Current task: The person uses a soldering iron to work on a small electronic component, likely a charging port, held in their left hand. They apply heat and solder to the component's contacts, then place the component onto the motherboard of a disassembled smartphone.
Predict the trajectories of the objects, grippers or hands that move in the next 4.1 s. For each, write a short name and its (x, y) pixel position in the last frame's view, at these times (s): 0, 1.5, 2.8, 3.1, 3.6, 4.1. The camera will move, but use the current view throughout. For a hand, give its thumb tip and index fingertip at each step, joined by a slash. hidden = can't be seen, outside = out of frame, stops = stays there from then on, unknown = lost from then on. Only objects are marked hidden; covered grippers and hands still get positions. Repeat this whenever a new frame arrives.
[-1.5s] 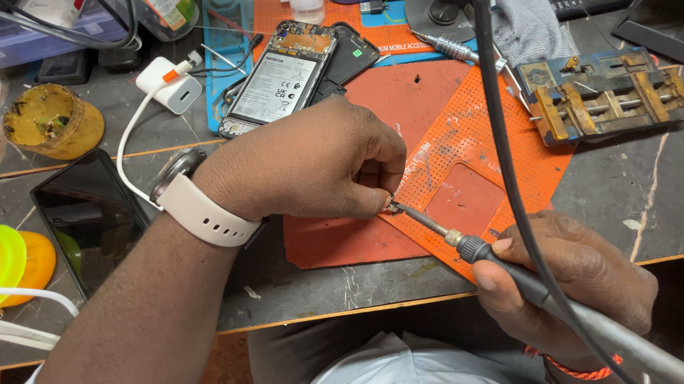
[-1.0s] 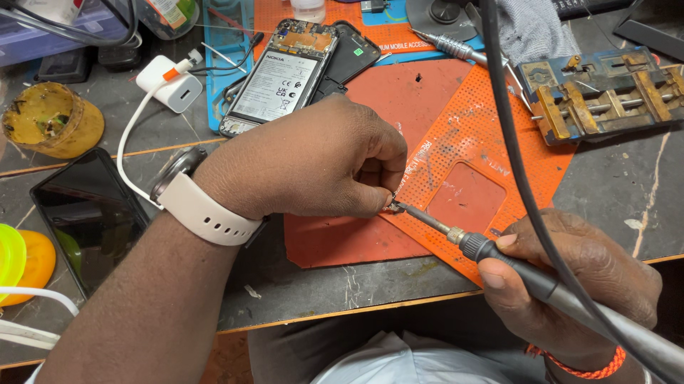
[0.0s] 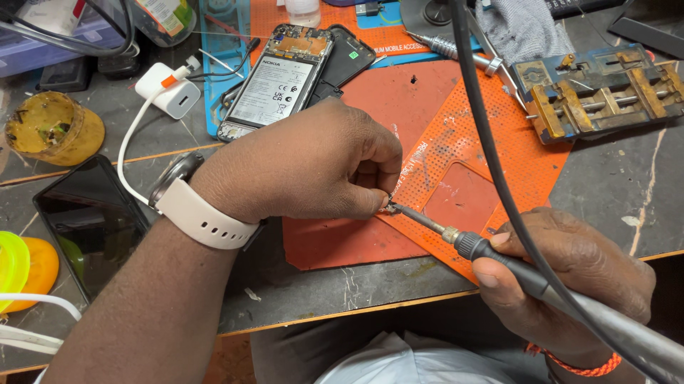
right hand: (483, 255)/(508, 236) (479, 257)/(506, 238) (469, 260)/(502, 250) (483, 256)/(507, 240) stops

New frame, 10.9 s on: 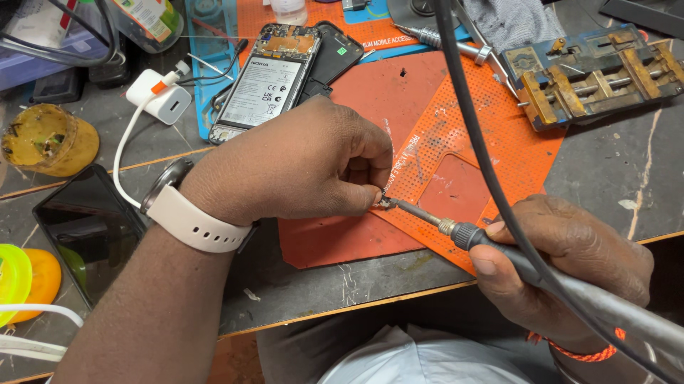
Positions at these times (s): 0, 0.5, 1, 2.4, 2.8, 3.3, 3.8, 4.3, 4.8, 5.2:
grey soldering iron: (526, 267) (526, 267) (529, 269) (525, 266) (525, 265) (527, 267) (606, 167) (633, 164) (588, 170) (558, 175)
left hand: (368, 196)/(368, 187) (368, 198)/(368, 186) (370, 197)/(372, 186) (369, 195)/(370, 186) (369, 197)/(370, 188) (370, 200)/(371, 187) (370, 196)/(372, 187) (371, 198)/(370, 188) (376, 196)/(378, 186) (379, 197)/(383, 186)
right hand: (477, 245)/(503, 227) (477, 247)/(504, 230) (482, 244)/(505, 226) (476, 246)/(504, 226) (475, 247)/(504, 224) (482, 250)/(508, 229) (572, 176)/(572, 150) (612, 165)/(583, 161) (556, 178)/(539, 173) (520, 182)/(514, 168)

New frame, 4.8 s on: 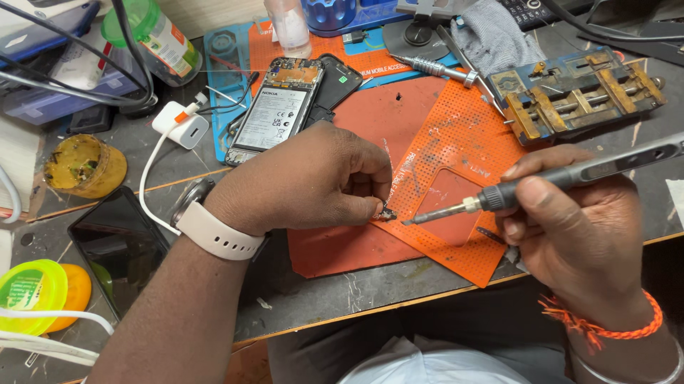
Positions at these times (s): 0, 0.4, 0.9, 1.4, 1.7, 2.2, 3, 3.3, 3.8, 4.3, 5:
grey soldering iron: (560, 178) (535, 184) (530, 187) (534, 187) (530, 188) (530, 190) (529, 191) (533, 190) (532, 192) (531, 193) (538, 192)
right hand: (532, 187)/(518, 183) (501, 192)/(496, 180) (496, 196)/(492, 183) (500, 194)/(494, 183) (497, 199)/(494, 185) (497, 199)/(494, 185) (496, 198)/(493, 184) (499, 197)/(495, 183) (498, 199)/(495, 184) (498, 198)/(494, 185) (510, 196)/(505, 182)

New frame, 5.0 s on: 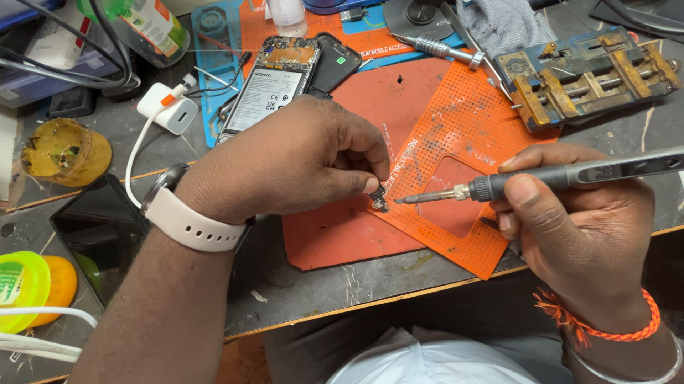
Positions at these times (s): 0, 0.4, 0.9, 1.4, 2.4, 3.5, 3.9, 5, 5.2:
grey soldering iron: (549, 179) (538, 187) (531, 192) (529, 193) (530, 194) (532, 196) (529, 197) stops
right hand: (519, 184)/(514, 168) (504, 193)/(504, 174) (494, 199)/(496, 182) (493, 201)/(496, 178) (493, 201)/(496, 181) (495, 203)/(498, 181) (490, 204)/(493, 183) stops

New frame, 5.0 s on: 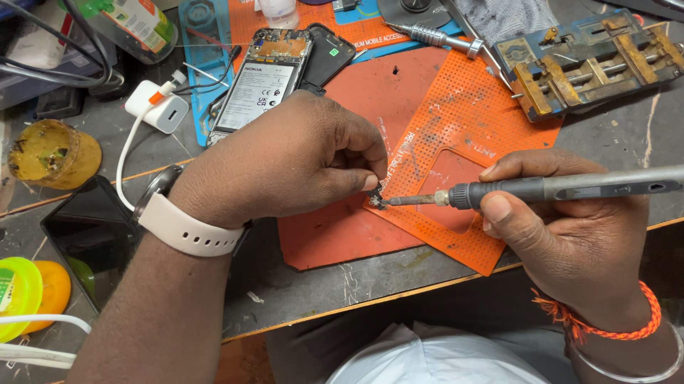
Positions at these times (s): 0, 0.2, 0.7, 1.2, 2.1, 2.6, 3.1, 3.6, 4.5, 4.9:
grey soldering iron: (531, 191) (531, 190) (531, 199) (535, 203) (532, 204) (530, 203) (528, 203) (527, 210) (526, 221) (526, 235)
right hand: (493, 199)/(495, 178) (489, 198)/(494, 174) (485, 205)/(496, 180) (492, 205)/(501, 182) (486, 206)/(500, 183) (485, 208)/(495, 184) (484, 207)/(494, 184) (484, 213)/(497, 191) (482, 225)/(494, 196) (478, 233)/(490, 204)

